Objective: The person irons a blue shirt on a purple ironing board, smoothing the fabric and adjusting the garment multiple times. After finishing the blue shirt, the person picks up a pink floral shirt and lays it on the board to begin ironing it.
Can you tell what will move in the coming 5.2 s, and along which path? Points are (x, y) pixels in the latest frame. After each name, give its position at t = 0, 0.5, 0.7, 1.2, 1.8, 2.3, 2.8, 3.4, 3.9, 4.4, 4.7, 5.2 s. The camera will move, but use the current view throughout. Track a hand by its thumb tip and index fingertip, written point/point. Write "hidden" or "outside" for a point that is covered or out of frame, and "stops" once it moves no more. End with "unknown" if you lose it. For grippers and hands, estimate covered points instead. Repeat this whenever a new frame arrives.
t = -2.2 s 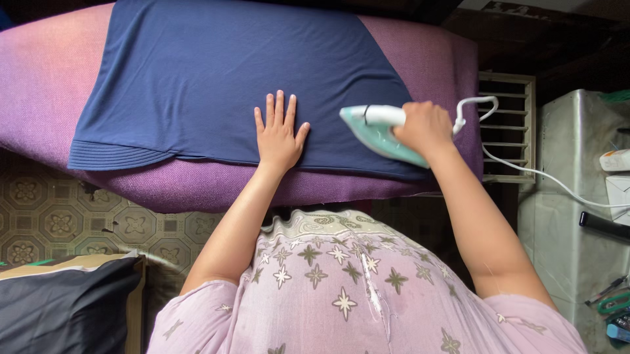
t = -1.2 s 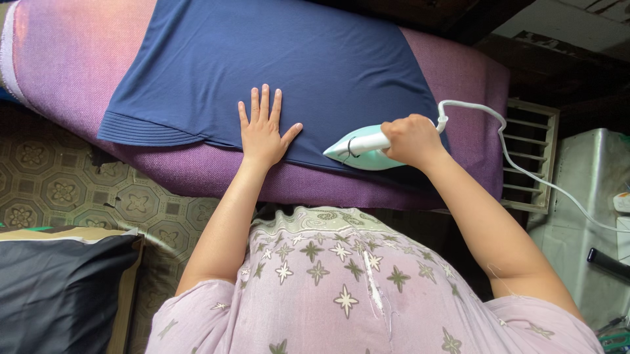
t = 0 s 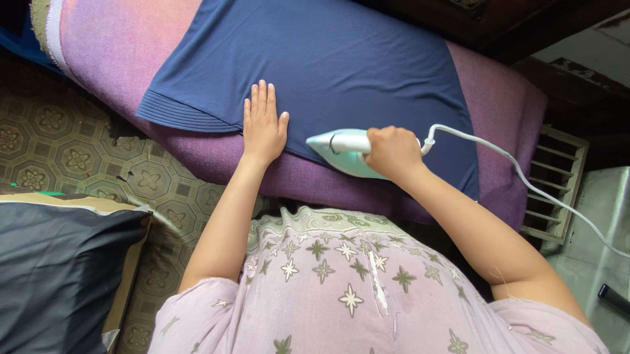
white and mint-green iron: (358, 151) (352, 91) (326, 125) (326, 67) (294, 96) (268, 81) (273, 25) (243, 60) (225, 91) (225, 88) (235, 52) (234, 76)
navy blue shirt: (315, 87) (315, 87) (315, 87) (315, 87) (315, 87) (323, 79) (331, 86) (326, 79) (323, 76) (329, 77) (332, 81) (332, 86)
left hand: (286, 113)/(269, 85) (271, 115)/(248, 81) (258, 110)/(241, 78) (255, 115)/(238, 79) (197, 38)/(181, 25) (193, 6)/(190, 13) (193, 18)/(188, 23) (165, 79)/(162, 81) (168, 111)/(136, 81) (166, 115)/(133, 86) (169, 114)/(141, 79) (156, 63)/(134, 24)
right hand: (368, 146)/(376, 140) (361, 85)/(367, 81) (334, 118)/(342, 112) (343, 60)/(346, 59) (307, 88)/(309, 87) (277, 73)/(282, 70) (289, 17)/(291, 15) (257, 49)/(261, 47) (238, 87)/(242, 85) (234, 81)/(238, 76) (249, 36)/(250, 38) (244, 68)/(247, 66)

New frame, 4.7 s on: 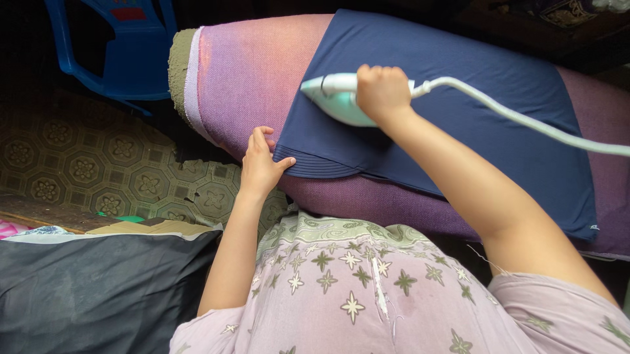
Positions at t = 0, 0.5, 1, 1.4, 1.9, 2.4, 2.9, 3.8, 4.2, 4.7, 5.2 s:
white and mint-green iron: (351, 97) (351, 120) (390, 85) (395, 131) (442, 96) (421, 159) (481, 110) (494, 153) (479, 184) (538, 148) (586, 159)
left hand: (294, 161)/(269, 131) (296, 119)/(282, 88) (346, 132)/(327, 93) (351, 121)/(333, 84) (360, 119)/(344, 80) (377, 118)/(373, 85) (432, 131)/(429, 92) stops
right hand: (367, 82)/(368, 83) (362, 112)/(365, 110) (408, 74)/(409, 70) (411, 127)/(415, 126) (454, 91)/(465, 85) (436, 157)/(443, 159) (508, 105)/(509, 104) (506, 150)/(514, 143) (469, 195)/(485, 189) (531, 132)/(557, 143) (594, 139)/(612, 156)

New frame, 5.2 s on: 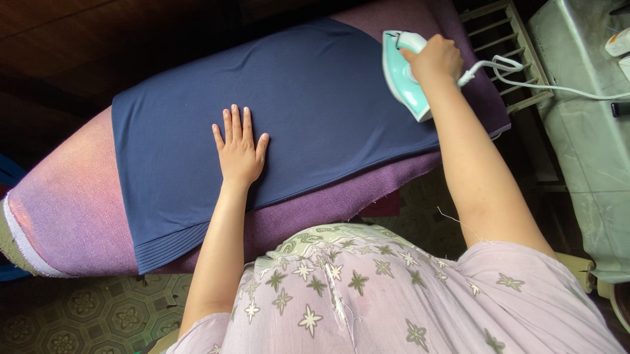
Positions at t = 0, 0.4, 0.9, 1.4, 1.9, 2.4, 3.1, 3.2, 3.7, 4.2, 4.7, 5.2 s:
white and mint-green iron: (411, 72) (403, 98) (402, 119) (452, 97) (305, 134) (262, 78) (352, 43) (367, 46) (344, 132) (385, 70) (363, 134) (386, 61)
left hand: (265, 135)/(244, 111) (269, 129)/(248, 104) (312, 134)/(285, 105) (310, 135)/(283, 106) (246, 138)/(216, 118) (233, 152)/(197, 134) (233, 152)/(198, 134) (233, 153)/(198, 134) (234, 153)/(198, 134) (232, 152)/(198, 134) (287, 138)/(271, 113) (285, 143)/(253, 118)
right hand: (401, 54)/(427, 56) (393, 87)/(425, 85) (390, 107)/(417, 109) (446, 79)/(474, 84) (290, 138)/(315, 119) (241, 77)/(265, 61) (341, 25)/(366, 23) (357, 27)/(382, 26) (330, 130)/(355, 120) (376, 56)/(407, 53) (350, 132)/(372, 120) (380, 48)/(403, 43)

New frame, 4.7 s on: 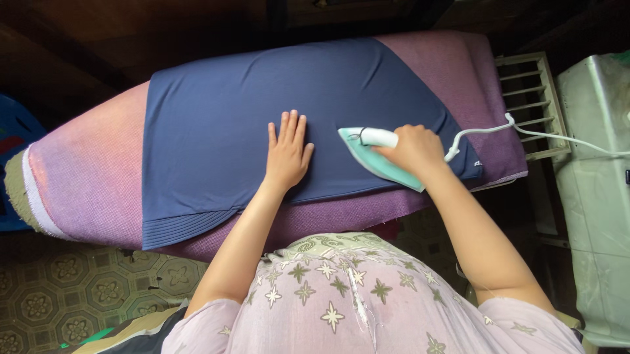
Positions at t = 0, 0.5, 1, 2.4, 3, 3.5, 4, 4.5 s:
white and mint-green iron: (385, 154) (419, 89) (321, 162) (219, 86) (180, 165) (185, 124) (223, 156) (340, 82)
left hand: (311, 144)/(300, 117) (307, 148)/(283, 118) (246, 152)/(205, 133) (172, 173)/(133, 164) (147, 184)/(109, 173) (140, 184)/(106, 173) (161, 172)/(128, 151) (273, 142)/(243, 119)
right hand: (373, 150)/(396, 142) (416, 76)/(438, 75) (315, 157)/(333, 146) (224, 69)/(235, 57) (190, 158)/(195, 148) (194, 113)/(201, 102) (230, 153)/(237, 145) (343, 68)/(354, 65)

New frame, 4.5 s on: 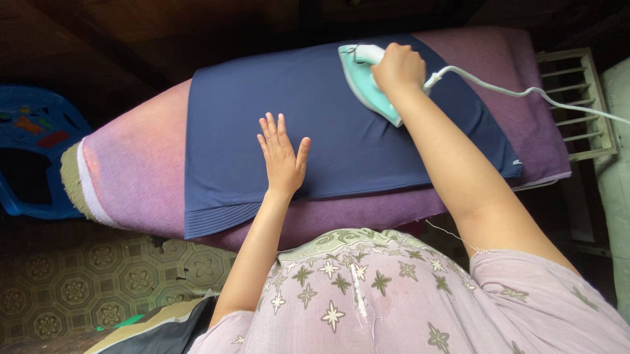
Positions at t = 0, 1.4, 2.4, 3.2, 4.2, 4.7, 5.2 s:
white and mint-green iron: (375, 81) (507, 79) (522, 77) stops
navy blue shirt: (335, 123) (335, 123) (315, 126) (324, 120) outside (355, 105) (337, 184)
left hand: (308, 139)/(279, 116) (375, 144)/(348, 118) (211, 172)/(175, 176) (183, 113)/(210, 116) outside (99, 170)/(114, 128) (193, 253)/(201, 239)
right hand: (377, 67)/(389, 63) (501, 63)/(549, 29) (445, 146)/(454, 149) (457, 107)/(434, 113) outside (566, 86)/(566, 30) (521, 179)/(508, 165)

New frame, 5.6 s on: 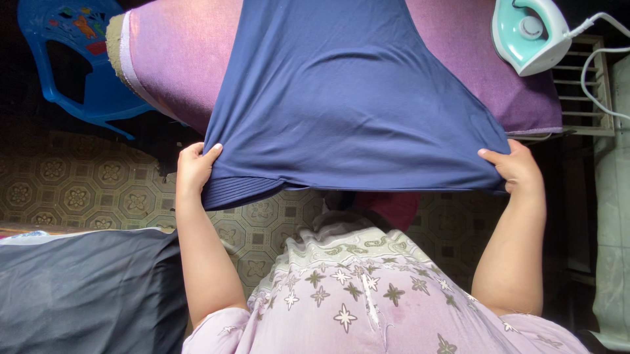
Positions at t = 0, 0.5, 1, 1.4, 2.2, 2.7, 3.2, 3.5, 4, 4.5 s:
navy blue shirt: (335, 108) (328, 77) (332, 63) (330, 59) (324, 53) (321, 54) (319, 30) (322, 41) (326, 43) (322, 47)
left hand: (220, 145)/(218, 148) (243, 126)/(223, 114) (266, 84)/(241, 68) (265, 57)/(235, 45) (253, 12)/(238, 16) outside outside (323, 32)/(317, 4) (325, 33)/(319, 4) (391, 56)/(381, 25)
right hand: (479, 150)/(487, 139) (444, 131)/(460, 113) (409, 78)/(424, 54) (404, 44)/(418, 43) (391, 1)/outside outside (347, 1)/outside (336, 43)/(353, 17) (351, 64)/(363, 37) (395, 66)/(404, 40)

